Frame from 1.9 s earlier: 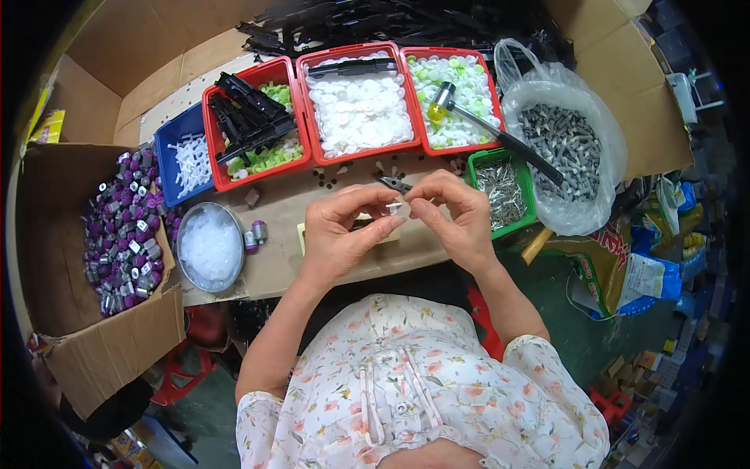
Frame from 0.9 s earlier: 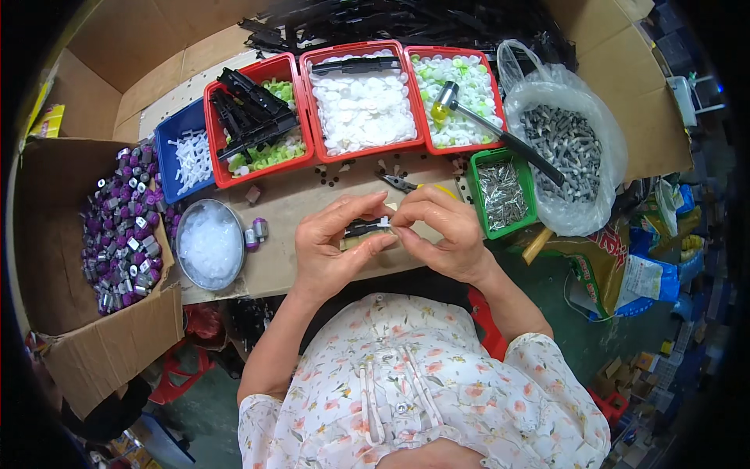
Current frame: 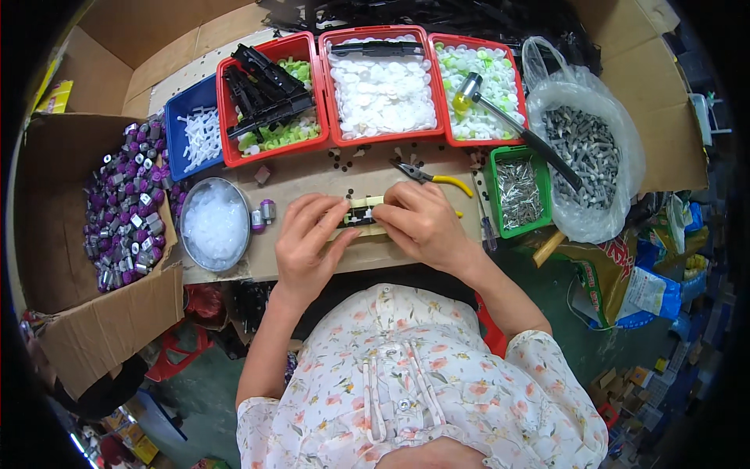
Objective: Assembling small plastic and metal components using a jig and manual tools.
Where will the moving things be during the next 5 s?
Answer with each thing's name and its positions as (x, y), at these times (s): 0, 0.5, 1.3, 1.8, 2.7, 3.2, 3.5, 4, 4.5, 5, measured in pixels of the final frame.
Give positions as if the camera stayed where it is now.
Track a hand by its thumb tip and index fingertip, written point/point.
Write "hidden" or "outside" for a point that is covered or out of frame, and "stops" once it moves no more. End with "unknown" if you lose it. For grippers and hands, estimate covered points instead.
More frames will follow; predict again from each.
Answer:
grey plastic strip: hidden hidden hidden hidden (582, 139) (571, 141) (570, 142) (566, 135) (566, 137) (524, 134)
small white plastic lever: hidden hidden hidden hidden hidden hidden (224, 120) (213, 115) (200, 145) (201, 197)
left hand: (355, 234)/(349, 203) (362, 243)/(362, 227) (359, 241)/(361, 228) (356, 240)/(355, 226) (225, 127)/(225, 113) (227, 130)/(221, 123) (227, 125)/(221, 116) (217, 128)/(213, 110) (198, 151)/(197, 142) (201, 207)/(197, 196)
right hand: (385, 225)/(379, 216) (380, 226)/(374, 216) (389, 232)/(375, 214) (582, 151)/(590, 147) (581, 139)/(585, 138) (571, 144)/(574, 141) (570, 145)/(573, 141) (563, 139)/(566, 135) (564, 142)/(568, 136) (521, 142)/(525, 130)

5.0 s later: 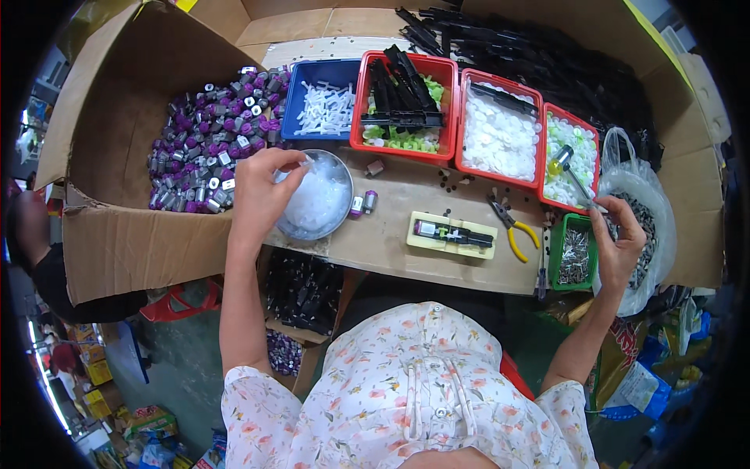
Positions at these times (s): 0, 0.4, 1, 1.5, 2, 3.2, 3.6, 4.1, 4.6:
grey plastic strip: (595, 206) (468, 220) (459, 227) (466, 232) (467, 235) (463, 238) (470, 241) stops
small white plastic lever: (307, 162) (421, 200) (434, 214) (443, 223) (456, 227) hidden hidden hidden (458, 232)
left hand: (304, 171)/(303, 160) (405, 208)/(403, 192) (422, 219)/(424, 213) (437, 228)/(436, 205) (447, 229)/(447, 222) (446, 244)/(452, 225) (452, 242)/(459, 233) (451, 240)/(458, 227) (446, 216)/(451, 198)
right hand: (591, 212)/(596, 204) (483, 233)/(488, 216) (479, 242)/(482, 227) (487, 245)/(490, 231) (488, 252)/(491, 231) (479, 256)/(482, 236) (485, 255)/(489, 229) (531, 112)/(531, 100) (506, 137)/(508, 114)

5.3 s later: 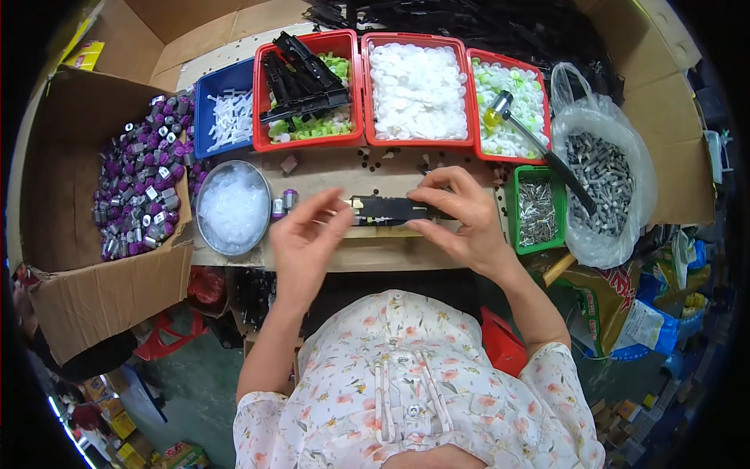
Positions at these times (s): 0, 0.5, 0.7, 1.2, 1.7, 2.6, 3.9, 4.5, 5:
small mallet with black grip: (545, 151) (545, 151) (545, 151) (545, 152) (539, 172) (469, 245) (435, 230) (483, 227) (487, 237)
long black plastic cover: (396, 210) (381, 218) (383, 217) stops
left hand: (347, 212)/(345, 198) (331, 219)/(318, 199) (357, 228)/(348, 205) (383, 233)/(386, 218) (384, 233)/(386, 215) (380, 228)/(386, 213) (394, 248)/(397, 230) (391, 242)/(396, 227) (391, 238)/(390, 221)
right hand: (415, 227)/(413, 196) (400, 231)/(398, 204) (401, 231)/(399, 204) (539, 152)/(544, 138) (532, 177)/(536, 160) (471, 250)/(454, 217) (445, 235)/(416, 197) (473, 227)/(460, 190) (490, 236)/(483, 208)

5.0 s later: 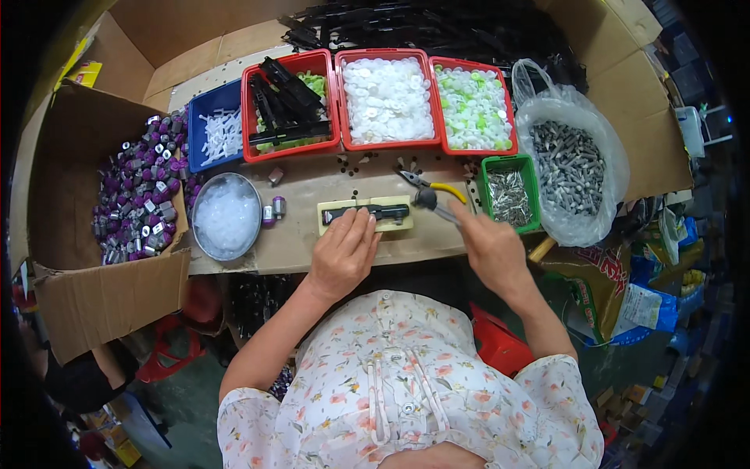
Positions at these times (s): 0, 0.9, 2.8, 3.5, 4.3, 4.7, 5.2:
small mallet with black grip: (463, 225) (509, 140) stops
long black plastic cover: (366, 212) (343, 193) hidden hidden hidden hidden hidden
long black plastic housing: (366, 216) (343, 195) hidden hidden hidden hidden hidden
long black plastic housing: (289, 134) (289, 134) (289, 134) (291, 140) (364, 211) stops
small silver motor with purple cap: (279, 206) (279, 206) (279, 206) (279, 206) (279, 206) (279, 206) (295, 203)
left hand: (373, 235)/(370, 218) (339, 172)/(344, 152) (292, 311)/(287, 301) (284, 140)/(288, 123) (328, 230)/(325, 211) (275, 222)/(275, 197) (287, 214)/(295, 192)
right hand: (466, 225)/(455, 198) (440, 220)/(444, 202) (440, 217)/(436, 206) (431, 218)/(434, 190) (373, 210)/(364, 195) (363, 219)/(355, 206) (367, 226)/(353, 194)

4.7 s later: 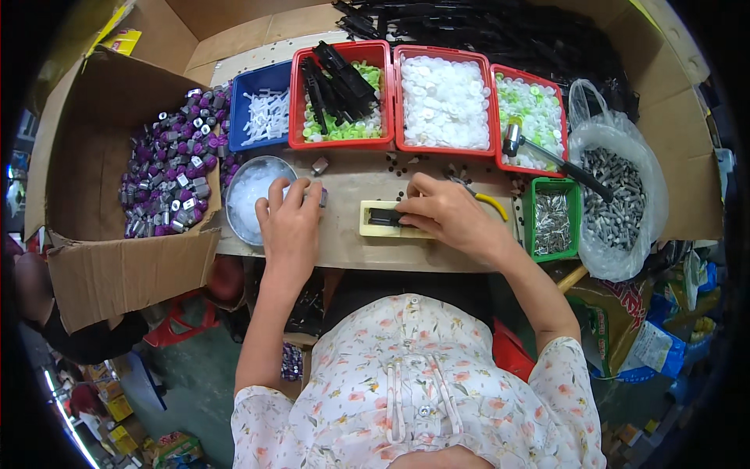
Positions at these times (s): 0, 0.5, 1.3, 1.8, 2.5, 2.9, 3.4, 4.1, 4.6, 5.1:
small silver motor with purple cap: (322, 197) (339, 197) (370, 197) (376, 221) stops
small green gear: hidden hidden hidden hidden hidden hidden hidden hidden (360, 136) (411, 205)
left hand: (313, 213)/(316, 187) (327, 206)/(338, 184) (353, 194)/(350, 172) (367, 226)/(368, 199) (348, 208)/(345, 198) (374, 233)/(373, 214) (349, 151)/(346, 145) (348, 121)/(349, 116) (352, 137)/(352, 128) (397, 206)/(398, 189)
right hand: (405, 222)/(399, 208) (408, 229)/(397, 196) (374, 212)/(379, 191) (382, 234)/(385, 212) (386, 228)/(387, 211) (389, 231)/(386, 213) (541, 207)/(543, 200) (546, 217)/(549, 213) (541, 214)/(545, 211) (526, 209)/(527, 204)

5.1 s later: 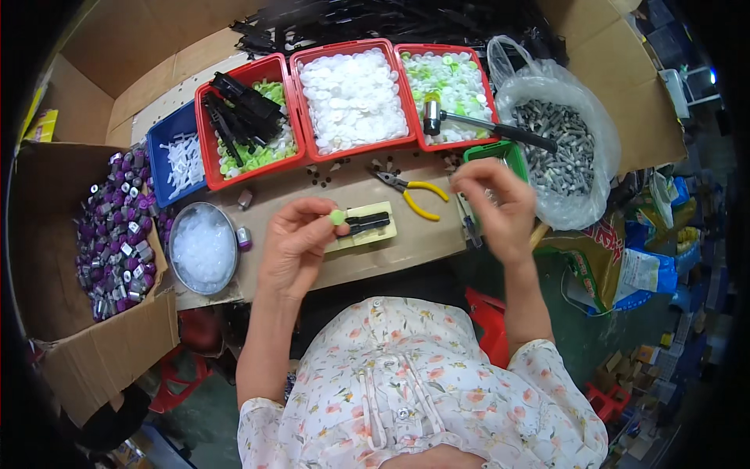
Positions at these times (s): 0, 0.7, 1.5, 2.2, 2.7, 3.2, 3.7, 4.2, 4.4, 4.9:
small green gear: (337, 217) (367, 237) (354, 243) (325, 234) (322, 233) (328, 232) (328, 232) (328, 232) hidden hidden
thin metal axle pin: (454, 182) (371, 233) (358, 243) (333, 232) hidden hidden hidden hidden hidden hidden
small white gear: hidden hidden hidden hidden hidden hidden hidden (345, 116) (359, 163) (348, 186)
thin metal axle pin: hidden hidden hidden hidden hidden hidden hidden (448, 169) (380, 169) (350, 185)
left hand: (325, 222)/(322, 204) (354, 241)/(351, 225) (354, 252)/(349, 225) (332, 252)/(325, 236) (338, 250)/(329, 237) (334, 247)/(328, 237) (341, 128)/(336, 123) (338, 123)/(338, 118) (351, 160)/(354, 155) (345, 192)/(349, 183)
right hand: (463, 186)/(463, 181) (376, 238)/(377, 227) (366, 244)/(363, 233) (346, 230)/(342, 223) (343, 232)/(339, 222) (486, 186)/(487, 178) (500, 184)/(501, 179) (458, 174)/(457, 166) (399, 172)/(396, 161) (363, 201)/(355, 191)

